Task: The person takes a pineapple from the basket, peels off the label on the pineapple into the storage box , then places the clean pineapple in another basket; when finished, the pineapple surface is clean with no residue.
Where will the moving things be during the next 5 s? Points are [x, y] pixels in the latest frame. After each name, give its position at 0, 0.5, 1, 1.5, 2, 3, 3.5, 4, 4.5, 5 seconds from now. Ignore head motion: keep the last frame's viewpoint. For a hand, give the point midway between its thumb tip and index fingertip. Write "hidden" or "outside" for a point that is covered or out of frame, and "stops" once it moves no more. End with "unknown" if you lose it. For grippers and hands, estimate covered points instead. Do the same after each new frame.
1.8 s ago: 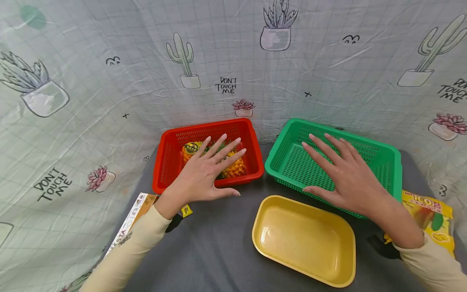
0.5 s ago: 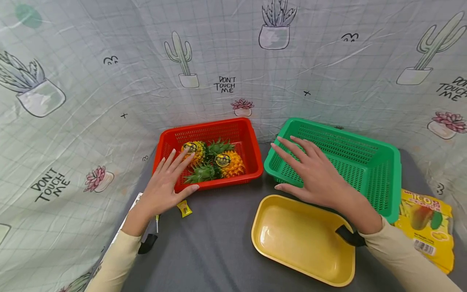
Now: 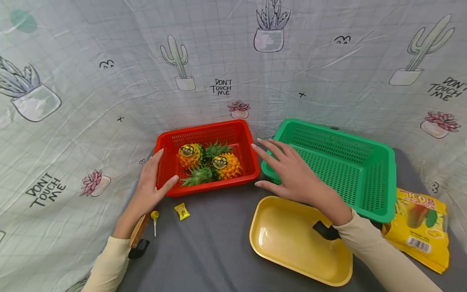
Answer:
left hand: [167, 165] [149, 162] [154, 166] stops
right hand: [254, 165] [239, 161] [228, 156] [223, 157] [220, 160] [217, 164] [216, 166] [216, 167] [218, 165] [221, 162]

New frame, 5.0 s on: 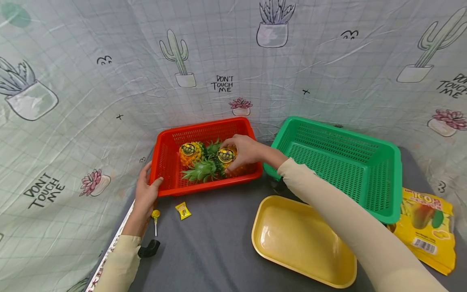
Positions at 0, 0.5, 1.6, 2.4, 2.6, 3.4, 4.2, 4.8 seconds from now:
small pineapple with green leaves: [226, 162] [227, 160] [223, 170] [216, 199] [218, 203] [224, 218] stops
round black and gold label: [225, 155] [226, 152] [221, 163] [215, 194] [217, 199] [223, 213] [221, 215] [220, 215]
right hand: [222, 161] [221, 158] [216, 170] [210, 201] [212, 206] [218, 220] stops

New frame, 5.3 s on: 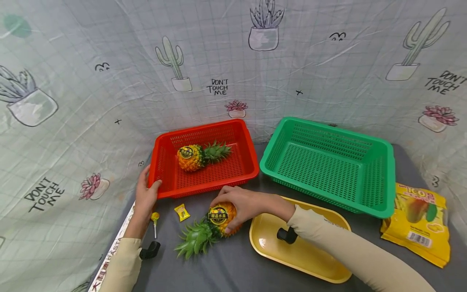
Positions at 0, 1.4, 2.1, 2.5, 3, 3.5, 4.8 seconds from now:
left hand: [152, 172] [181, 199] [209, 218] [213, 222] stops

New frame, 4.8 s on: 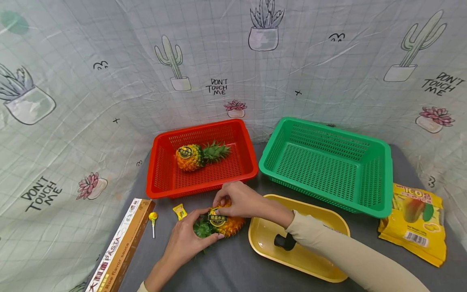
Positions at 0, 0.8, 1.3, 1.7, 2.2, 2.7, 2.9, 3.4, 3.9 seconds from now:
round black and gold label: [217, 217] [217, 218] [223, 214] [234, 217] [258, 220] [269, 231] [270, 233] [273, 237] [273, 236]
right hand: [214, 212] [215, 211] [220, 212] [232, 212] [255, 215] [266, 226] [268, 229] stops

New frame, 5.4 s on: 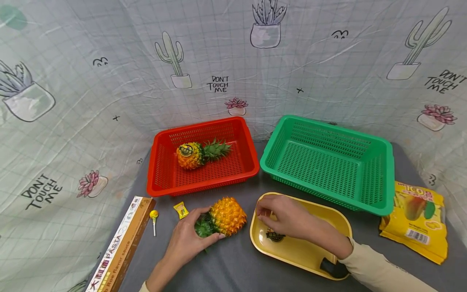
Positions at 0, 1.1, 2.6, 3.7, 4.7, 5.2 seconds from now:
left hand: [215, 223] [215, 223] [216, 223] [147, 171] [153, 176] [154, 175]
right hand: [258, 219] [226, 217] [218, 222] stops

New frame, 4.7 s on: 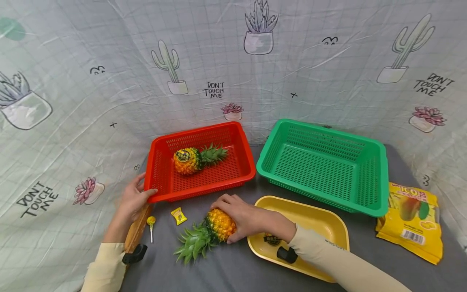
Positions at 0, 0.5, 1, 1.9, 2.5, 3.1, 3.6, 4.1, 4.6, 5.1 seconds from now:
small pineapple with green leaves: [218, 225] [219, 225] [219, 224] [235, 211] [272, 187] [298, 162] [312, 146] [321, 141] [325, 147] [322, 152]
right hand: [217, 227] [218, 226] [217, 225] [233, 214] [266, 190] [292, 163] [307, 145] [317, 140] [324, 145] [321, 150]

